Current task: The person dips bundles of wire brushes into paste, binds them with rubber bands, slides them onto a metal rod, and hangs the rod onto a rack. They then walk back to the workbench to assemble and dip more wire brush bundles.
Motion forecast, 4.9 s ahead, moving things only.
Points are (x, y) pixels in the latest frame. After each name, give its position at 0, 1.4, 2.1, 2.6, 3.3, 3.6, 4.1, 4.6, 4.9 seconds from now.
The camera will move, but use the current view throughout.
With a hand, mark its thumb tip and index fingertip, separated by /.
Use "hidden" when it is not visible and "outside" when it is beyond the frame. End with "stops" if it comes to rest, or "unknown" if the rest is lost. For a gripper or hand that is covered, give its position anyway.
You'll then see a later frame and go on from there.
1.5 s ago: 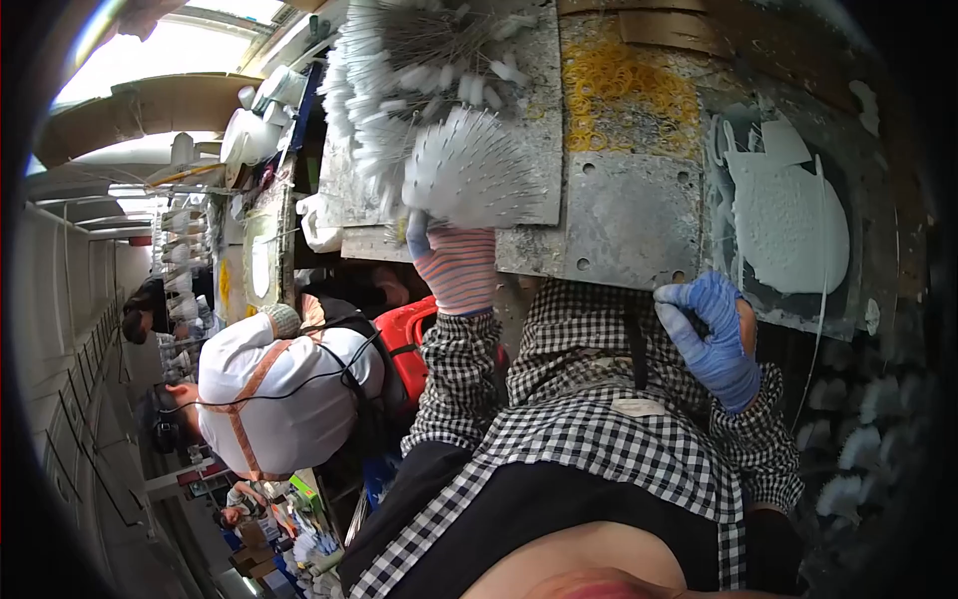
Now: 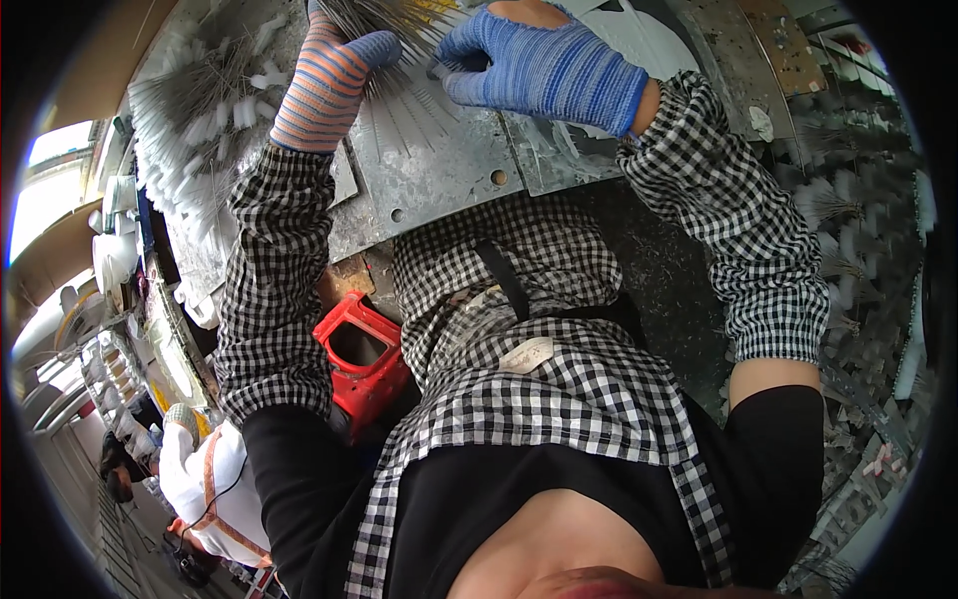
banded bundle of white wire brushes: (401, 52) hidden (427, 0) (259, 177) (265, 182) (234, 212) (308, 125) (392, 64) (451, 46)
left hand: (366, 42)/(363, 18) (554, 13)/outside outside (302, 208)/(281, 189) (305, 220)/(276, 211) (192, 249)/(210, 188) (285, 82)/(230, 75) (386, 11)/outside outside
right hand: (459, 83)/(466, 64) (545, 29)/outside (563, 41)/(567, 12) (494, 244)/(491, 222) (471, 271)/(469, 248) (465, 259)/(465, 239) (405, 188)/(395, 166) (438, 141)/(433, 116) (486, 99)/(487, 75)

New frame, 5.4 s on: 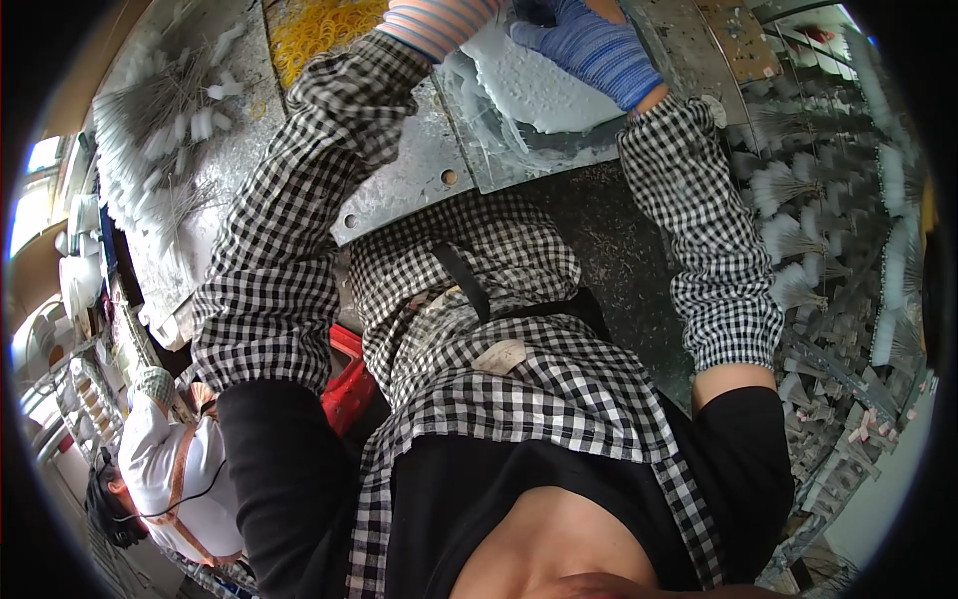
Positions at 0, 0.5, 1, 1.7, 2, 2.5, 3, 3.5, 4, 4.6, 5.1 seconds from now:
banded bundle of white wire brushes: (506, 37) (567, 32) (536, 11) (203, 185) (84, 170) (94, 159) (86, 193) (95, 173) (79, 160) (108, 102) (123, 34)
left hand: outside (542, 4)/outside outside (73, 219)/(89, 185) unknown
right hand: (527, 28)/(532, 10) (516, 44)/(528, 31) (535, 69)/(527, 34) unknown

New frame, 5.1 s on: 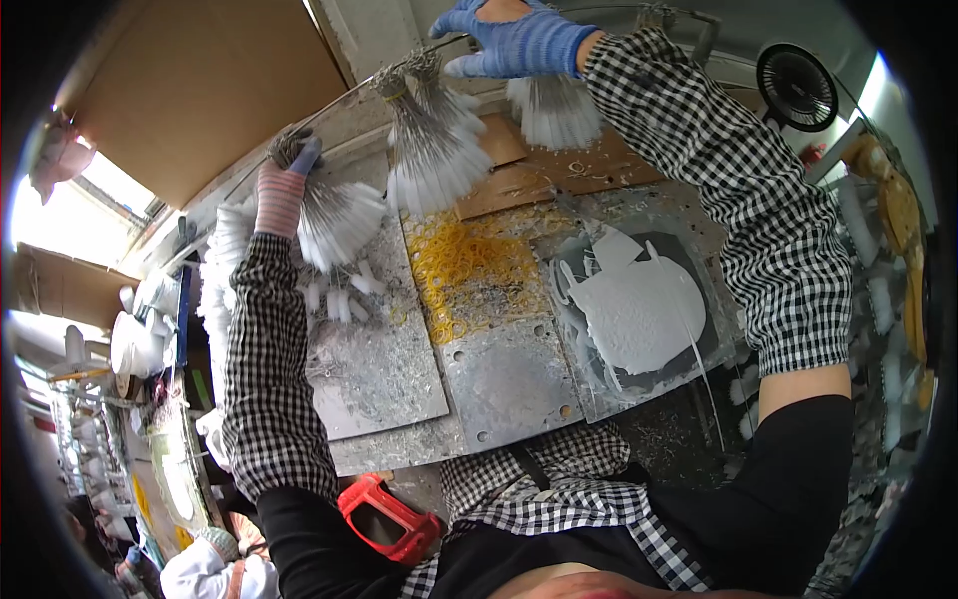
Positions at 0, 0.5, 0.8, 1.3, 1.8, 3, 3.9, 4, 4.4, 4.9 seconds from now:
banded bundle of white wire brushes: (326, 202) (342, 188) (348, 195) (346, 216) (368, 211) (356, 211) (360, 240) stops
loose bundle of white wire brushes: (304, 387) (304, 387) (304, 387) (304, 387) (304, 387) (304, 387) (283, 469) (283, 465) (287, 474) (289, 482)
banded bundle of white wire brushes: (430, 138) (454, 151) (449, 161) (430, 198) stops
banded bundle of white wire brushes: (554, 102) (553, 114) (552, 121) (543, 125) hidden hidden (564, 125) stops
left hand: (316, 145)/(315, 138) (331, 137)/(328, 126) (328, 141)/(324, 130) (312, 155)/(308, 144) (349, 174)/(335, 151) (277, 432)/(250, 396) (288, 478)/(283, 459) (289, 476)/(284, 460) (288, 468)/(284, 436) (298, 482)/(292, 465)
right hand: (462, 64)/(449, 27) (395, 98)/(401, 73) (394, 105)/(401, 76) (367, 127)/(369, 89) (299, 175)/(309, 149) (292, 222)/(275, 175) (300, 384)/(293, 372) (291, 390)/(285, 378) (296, 439)/(290, 425) (340, 436)/(331, 422)

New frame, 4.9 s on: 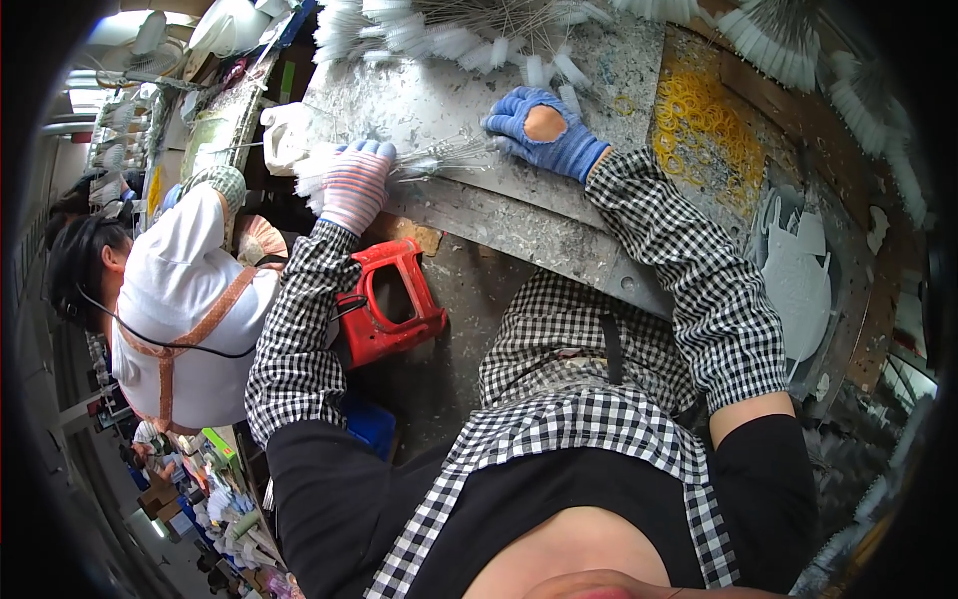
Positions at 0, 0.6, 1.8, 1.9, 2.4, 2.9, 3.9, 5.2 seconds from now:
loose bundle of white wire brushes: (374, 168) (244, 192) (674, 338) (672, 334) (721, 313) (703, 306) (745, 293) (703, 270)
left hand: (380, 176)/(389, 152) (273, 167)/(262, 136) (689, 355)/(692, 327) (682, 367)/(687, 336) (742, 318)/(761, 289) (758, 259)/(763, 224) (747, 249)/(761, 225) (614, 164)/(622, 186)
right hand: (491, 145)/(490, 125) (530, 122)/(526, 114) (721, 277)/(715, 266) (737, 288)/(738, 245) (731, 252)/(741, 199) (703, 228)/(709, 167) (774, 255)/(758, 174) (742, 279)/(752, 265)

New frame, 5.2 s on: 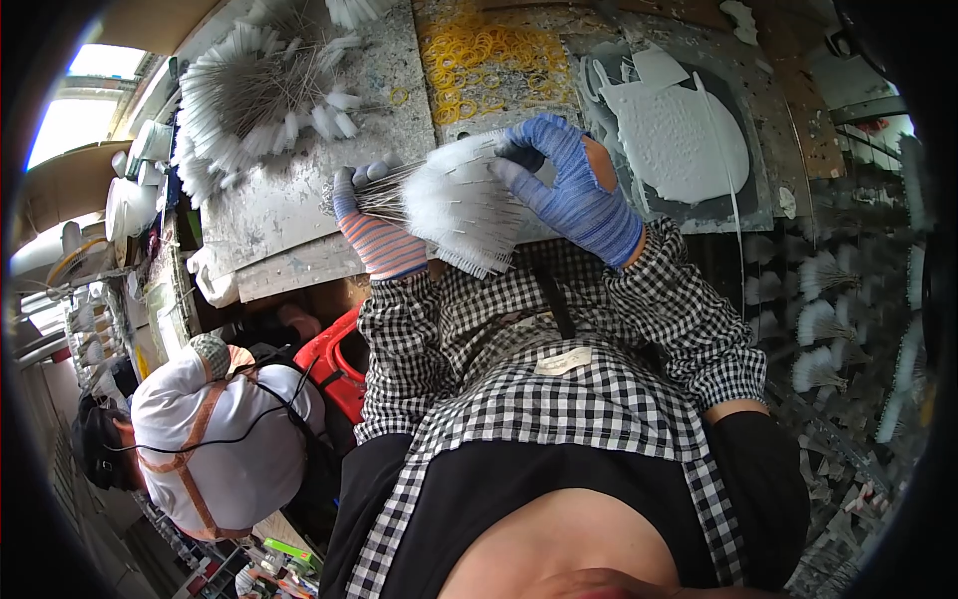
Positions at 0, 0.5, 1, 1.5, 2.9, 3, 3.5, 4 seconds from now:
loose bundle of white wire brushes: (434, 198) (411, 179) (533, 211) (506, 162) (473, 192) (477, 191) (511, 216) (492, 207)
single white wire brush: (486, 162) (598, 92) hidden hidden hidden hidden hidden hidden
left hand: (339, 173)/(355, 183) (367, 147)/(356, 144) (580, 144)/(567, 102) (521, 100)/(493, 49) (439, 126)/(456, 110) (433, 122)/(453, 110) (520, 145)/(545, 132) (491, 138)/(510, 121)
right hand: (500, 171)/(512, 148) (664, 63)/(653, 46) (446, 159)/(416, 96) (471, 186)/(438, 47) (454, 182)/(454, 155) (449, 180)/(449, 153) (478, 176)/(468, 144) (461, 186)/(456, 142)

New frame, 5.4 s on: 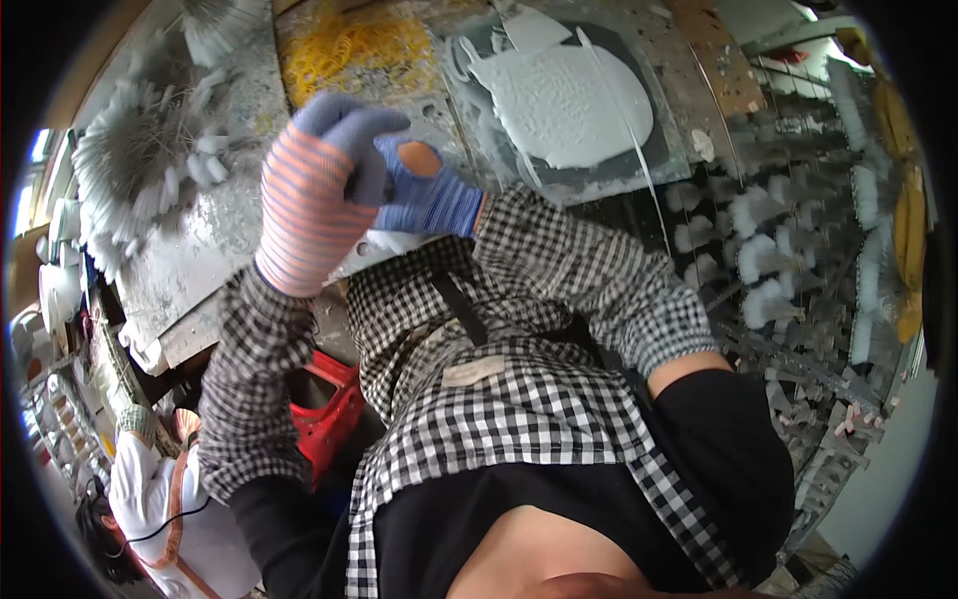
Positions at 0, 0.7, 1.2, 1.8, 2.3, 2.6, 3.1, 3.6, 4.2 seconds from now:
loose bundle of white wire brushes: (386, 225) (527, 112) (531, 105) (538, 100) (544, 106) (541, 106) (554, 110) (554, 59) (232, 184)
left hand: (364, 130)/(406, 107) (597, 46)/(602, 35) (610, 32)/(618, 22) (610, 26)/(619, 16) (611, 34)/(627, 21) (610, 32)/(626, 21) (620, 27)/(641, 16) (593, 66)/(570, 6) (304, 203)/(295, 201)
right hand: (358, 213)/(361, 182) (520, 75)/(529, 43) (537, 42)/(574, 26) (534, 52)/(537, 22) (570, 53)/(565, 30) (580, 57)/(565, 43) (580, 49)/(538, 48) (565, 57)/(532, 19) (341, 110)/(339, 99)

